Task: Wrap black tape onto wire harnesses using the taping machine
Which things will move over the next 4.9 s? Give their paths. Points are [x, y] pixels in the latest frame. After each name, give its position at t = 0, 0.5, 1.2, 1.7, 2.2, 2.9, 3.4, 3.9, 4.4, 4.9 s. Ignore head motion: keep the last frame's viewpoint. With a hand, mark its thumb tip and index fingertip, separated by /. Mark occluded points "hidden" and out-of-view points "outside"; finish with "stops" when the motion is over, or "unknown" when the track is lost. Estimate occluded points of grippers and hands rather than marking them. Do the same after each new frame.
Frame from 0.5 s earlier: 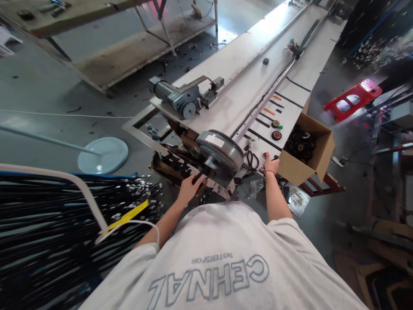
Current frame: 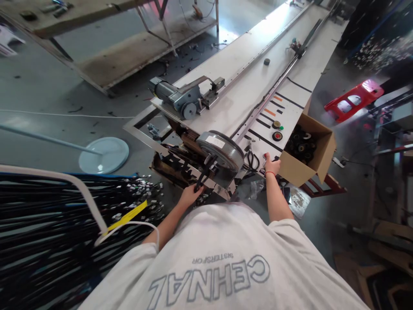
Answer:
black wire harness: [201, 180] [197, 180] [200, 174] [201, 178] [202, 182] [204, 175] [205, 176] [202, 178] [208, 174] [206, 176]
left hand: [204, 187]/[202, 190] [198, 187]/[195, 191] [198, 177]/[199, 184] [201, 176]/[204, 185] [196, 187]/[199, 195] [207, 176]/[206, 179] [206, 170]/[204, 183] [200, 187]/[202, 188] [206, 176]/[208, 181] [206, 176]/[208, 180]

